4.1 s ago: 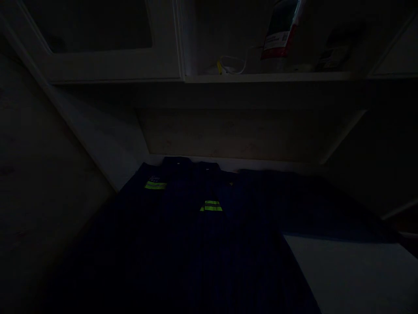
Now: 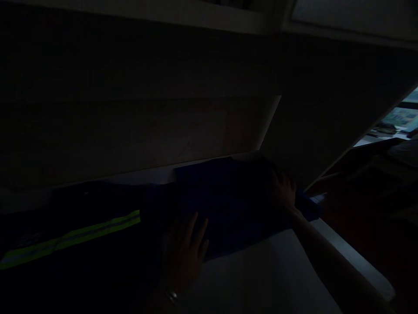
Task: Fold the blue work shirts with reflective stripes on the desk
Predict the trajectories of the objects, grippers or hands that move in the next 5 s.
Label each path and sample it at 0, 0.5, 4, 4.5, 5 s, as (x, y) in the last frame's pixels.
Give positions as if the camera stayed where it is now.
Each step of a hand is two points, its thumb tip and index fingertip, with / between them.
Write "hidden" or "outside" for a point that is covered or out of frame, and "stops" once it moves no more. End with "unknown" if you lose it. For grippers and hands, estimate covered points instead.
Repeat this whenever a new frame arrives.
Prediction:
dark blue work shirt with wide reflective stripes: (235, 208) (232, 203) (228, 212) stops
dark blue work shirt with wide reflective stripes: (82, 270) (82, 270) outside (120, 284) (63, 313)
left hand: (200, 240)/(203, 220) outside/(169, 298) (77, 229)/(83, 215) (22, 247)/(32, 235) (67, 240)/(76, 225)
right hand: (267, 182)/(269, 173) (246, 210)/(245, 202) unknown

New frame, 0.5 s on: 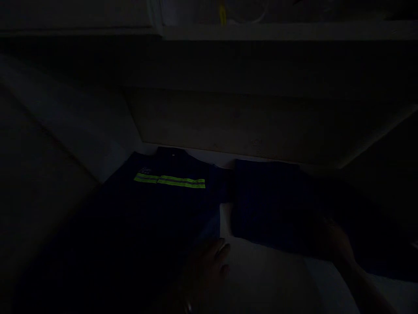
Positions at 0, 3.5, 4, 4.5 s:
dark blue work shirt with wide reflective stripes: (287, 209) (302, 209) stops
dark blue work shirt with wide reflective stripes: (150, 231) (192, 229) (191, 223) (184, 218)
left hand: (227, 267)/(231, 245) (173, 175)/(175, 168) (144, 173)/(146, 169) (163, 179)/(166, 173)

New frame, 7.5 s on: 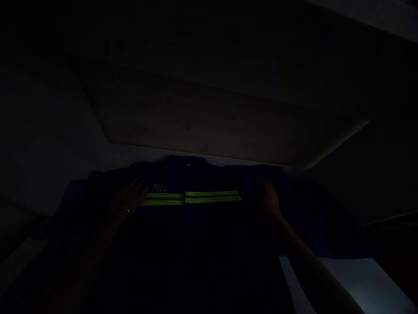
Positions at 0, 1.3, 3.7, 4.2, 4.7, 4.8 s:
dark blue work shirt with wide reflective stripes: (186, 244) (185, 288) (179, 263) (184, 267) (189, 253) (191, 252)
left hand: (145, 191)/(147, 184) (133, 244)/(133, 222) (66, 205)/(68, 201) (153, 214)/(153, 206) (148, 211)/(146, 197) (149, 211)/(147, 197)
right hand: (254, 186)/(253, 181) (265, 203)/(266, 191) unknown

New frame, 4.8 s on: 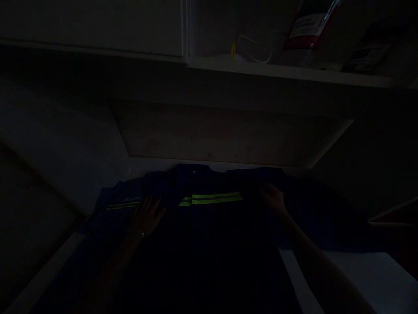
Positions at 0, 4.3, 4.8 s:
dark blue work shirt with wide reflective stripes: (199, 244) (194, 210) (297, 194)
right hand: (259, 187)/(256, 185) (244, 173)/(244, 174) unknown

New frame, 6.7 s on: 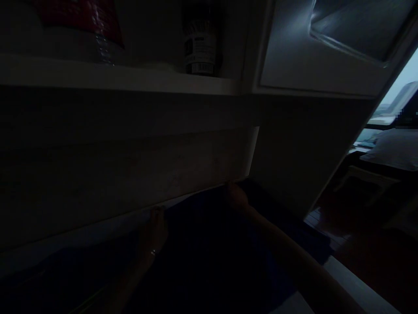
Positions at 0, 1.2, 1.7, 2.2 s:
dark blue work shirt with wide reflective stripes: (219, 253) outside stops
blue work shirt with thin reflective stripes: (65, 283) hidden hidden outside

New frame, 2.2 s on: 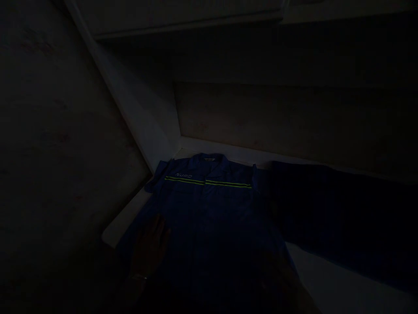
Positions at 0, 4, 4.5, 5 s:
blue work shirt with thin reflective stripes: (202, 235) (219, 216) (223, 223) (219, 217)
right hand: (252, 276)/(244, 250) (326, 199)/(320, 202) (338, 180)/(338, 178) (294, 193)/(290, 183)

